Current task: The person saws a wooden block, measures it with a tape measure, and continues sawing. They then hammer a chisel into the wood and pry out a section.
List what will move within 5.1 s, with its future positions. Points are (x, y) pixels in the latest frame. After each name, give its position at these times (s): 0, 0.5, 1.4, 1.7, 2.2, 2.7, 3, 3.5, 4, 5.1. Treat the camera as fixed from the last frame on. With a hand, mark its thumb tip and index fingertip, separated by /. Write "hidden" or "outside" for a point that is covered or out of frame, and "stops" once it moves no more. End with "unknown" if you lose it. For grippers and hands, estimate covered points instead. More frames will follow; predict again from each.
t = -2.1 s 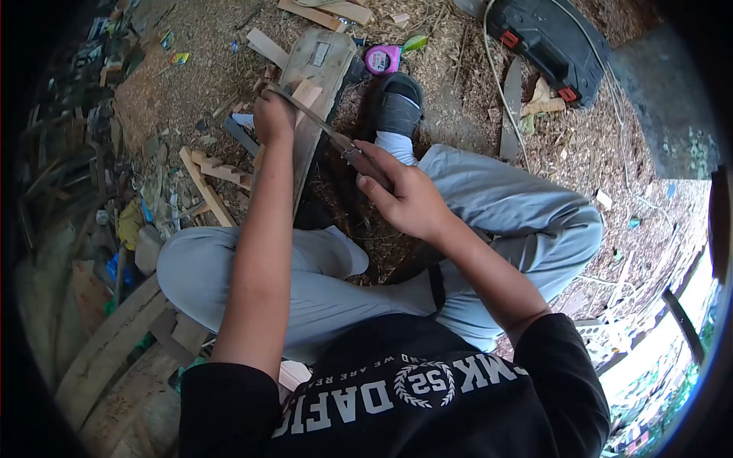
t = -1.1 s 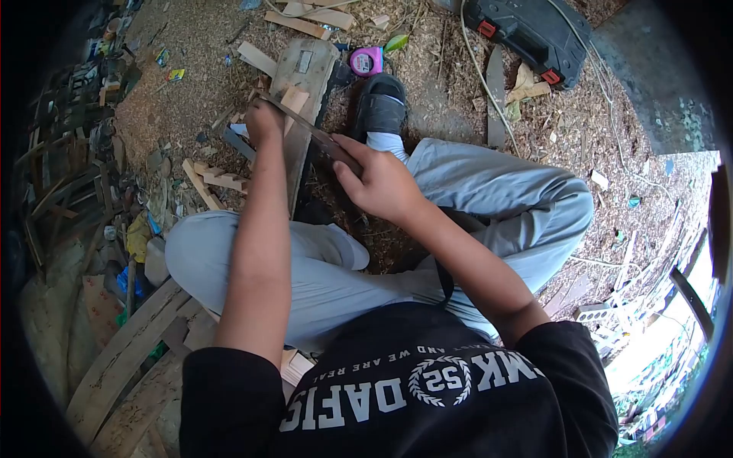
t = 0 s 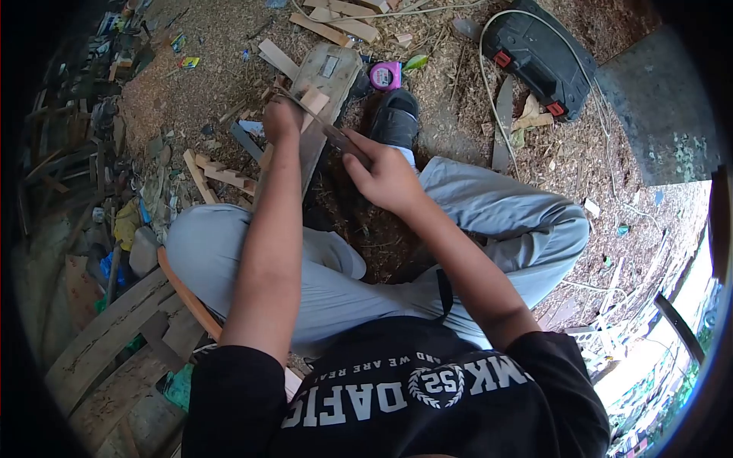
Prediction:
hand saw with wooden handle: (328, 129) (347, 144) (350, 142) (345, 139) (325, 124) (319, 117) (328, 126) (350, 147) (361, 157) (398, 265)
notched wooden block: (306, 110) (305, 111) (305, 113) (311, 114) (307, 112) (310, 114) (302, 113) (307, 114) (303, 113) (295, 126)
left hand: (276, 96)/(284, 110) (278, 96)/(283, 108) (279, 96)/(280, 108) (282, 98)/(285, 110) (280, 96)/(283, 108) (282, 100)/(284, 112) (281, 97)/(282, 110) (275, 97)/(280, 109) (281, 95)/(280, 107) (276, 92)/(273, 98)
right hand: (354, 163)/(352, 139) (371, 179)/(370, 150) (371, 175)/(369, 146) (363, 178)/(362, 155) (344, 156)/(345, 131) (341, 156)/(342, 129) (348, 161)/(348, 136) (370, 180)/(368, 152) (389, 195)/(387, 165) (423, 320)/(432, 277)

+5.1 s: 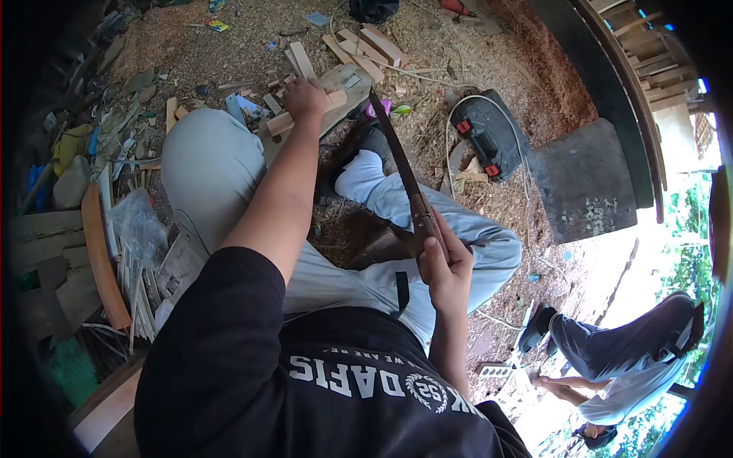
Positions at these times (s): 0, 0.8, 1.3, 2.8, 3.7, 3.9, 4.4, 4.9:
hand saw with wooden handle: (412, 195) (398, 218) (383, 164) outside outside outside outside outside
notched wooden block: (305, 112) (309, 126) (296, 132) (260, 34) (271, 61) (276, 63) (329, 48) (353, 74)
left hand: (310, 78)/(299, 82) (330, 120)/(322, 107) (319, 133)/(312, 114) (295, 26)/(250, 13) (247, 12)/(301, 15) (256, 14)/(302, 17) (329, 44)/(323, 39) (350, 69)/(339, 70)
right hand: (429, 238)/(431, 213) (420, 275)/(426, 240) (419, 240)/(422, 196) outside outside outside (354, 27)/(351, 13) (494, 0)/outside

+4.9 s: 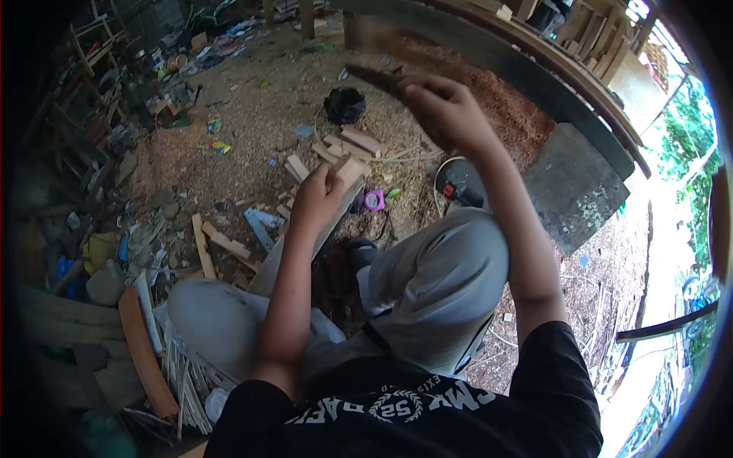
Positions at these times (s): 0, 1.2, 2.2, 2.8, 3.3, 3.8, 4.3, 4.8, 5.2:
hand saw with wooden handle: (392, 85) (369, 158) (364, 179) (365, 181) (365, 175) (366, 181) (369, 193) stops
notched wooden block: (344, 177) (342, 173) (333, 191) (333, 189) (338, 184) (337, 178) (343, 191) (341, 189) (337, 192)
left hand: (340, 175)/(333, 176) (340, 166)/(337, 164) (325, 174)/(320, 186) (329, 177)/(320, 183) (327, 168)/(328, 184) (335, 180)/(329, 177) (335, 199)/(335, 189) stops
right hand: (407, 101)/(401, 100) (381, 179)/(378, 172) (377, 200)/(378, 184) (380, 202)/(378, 188) (381, 193)/(377, 185) (381, 200)/(378, 189) (391, 213)/(388, 201) (388, 213)/(385, 200) (385, 207)/(382, 198)

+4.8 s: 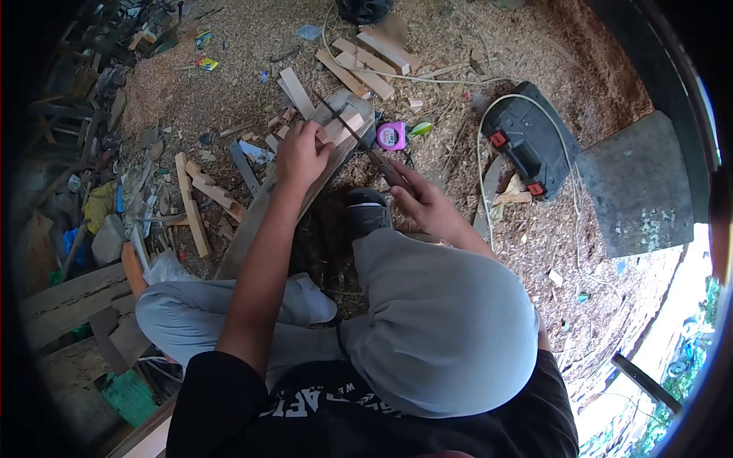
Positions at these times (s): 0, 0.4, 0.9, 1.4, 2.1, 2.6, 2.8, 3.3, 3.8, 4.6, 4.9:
hand saw with wooden handle: (370, 153) (367, 149) (368, 152) (363, 148) (372, 148) (382, 147) (386, 148) (386, 152) (376, 153) (346, 181) (344, 178)
notched wooden block: (332, 134) (328, 137) (333, 141) (319, 151) (324, 143) (337, 137) (337, 136) (330, 150) (328, 148) (310, 155) (310, 156)
left hand: (332, 145)/(320, 131) (329, 145)/(317, 132) (332, 132)/(317, 117) (308, 109)/(299, 118) (313, 114)/(312, 127) (313, 110)/(307, 110) (313, 115)/(309, 122) (317, 112)/(313, 114) (315, 112)/(310, 116) (309, 120)/(312, 136) (307, 119)/(312, 134)
right hand: (396, 191)/(396, 163) (390, 185)/(390, 160) (402, 193)/(394, 161) (395, 188)/(387, 173) (398, 182)/(396, 164) (405, 176)/(404, 161) (409, 179)/(407, 162) (413, 180)/(410, 160) (402, 181)/(402, 161) (363, 223)/(369, 198) (362, 219)/(368, 197)

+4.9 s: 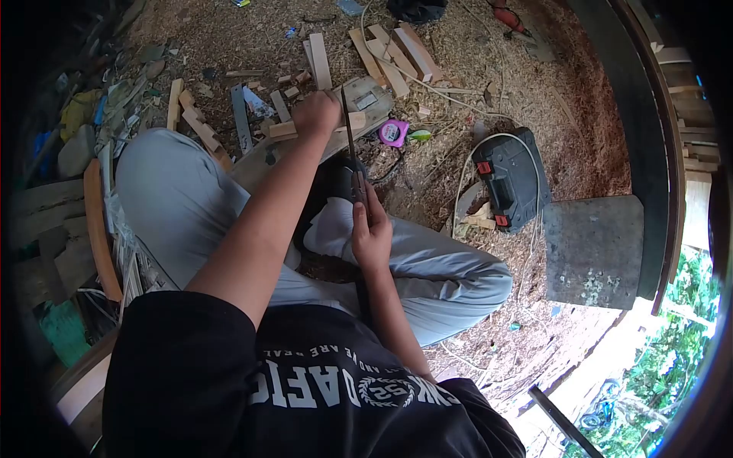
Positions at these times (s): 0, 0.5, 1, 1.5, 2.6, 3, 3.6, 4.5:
hand saw with wooden handle: (353, 160) (356, 164) (361, 170) (439, 167) (412, 146) (415, 147) (422, 162) (284, 146)
notched wooden block: (317, 126) (315, 123) (321, 122) (316, 121) (305, 132) (301, 133) (291, 146) (273, 136)
left hand: (329, 91)/(325, 106) (328, 90)/(324, 104) (329, 87)/(321, 99) (330, 86)/(321, 97) (310, 128)/(300, 114) (320, 139)/(307, 117) (312, 151)/(299, 132) (264, 110)/(268, 131)
right hand: (359, 203)/(368, 184) (361, 203)/(369, 183) (362, 202)/(372, 183) (432, 203)/(446, 182) (382, 174)/(393, 161) (383, 194)/(407, 171) (413, 168)/(429, 165) (294, 179)/(306, 153)

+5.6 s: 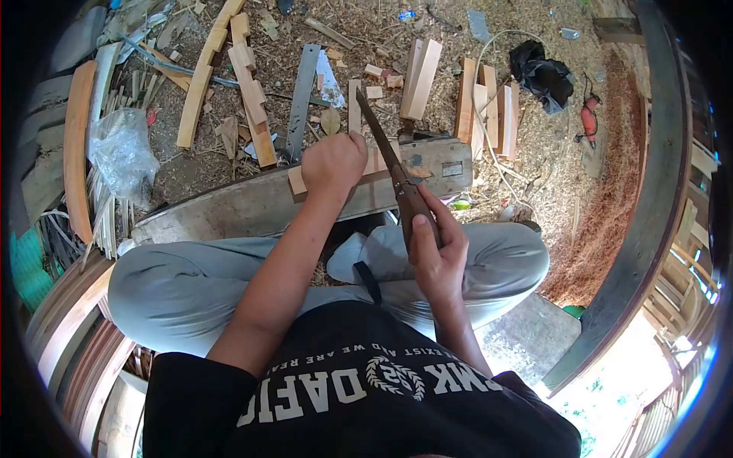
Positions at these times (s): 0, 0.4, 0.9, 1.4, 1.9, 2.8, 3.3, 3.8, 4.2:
hand saw with wooden handle: (396, 173) (399, 188) (398, 198) (399, 203) (401, 197) (400, 201) (400, 201) (397, 187) (401, 191)
right hand: (417, 219)/(421, 193) (415, 223)/(418, 201) (412, 233)/(417, 208) (411, 239)/(415, 213) (415, 241)/(418, 213) (408, 235)/(414, 205) (411, 234)/(415, 207) (411, 216)/(413, 196) (417, 210)/(416, 194)

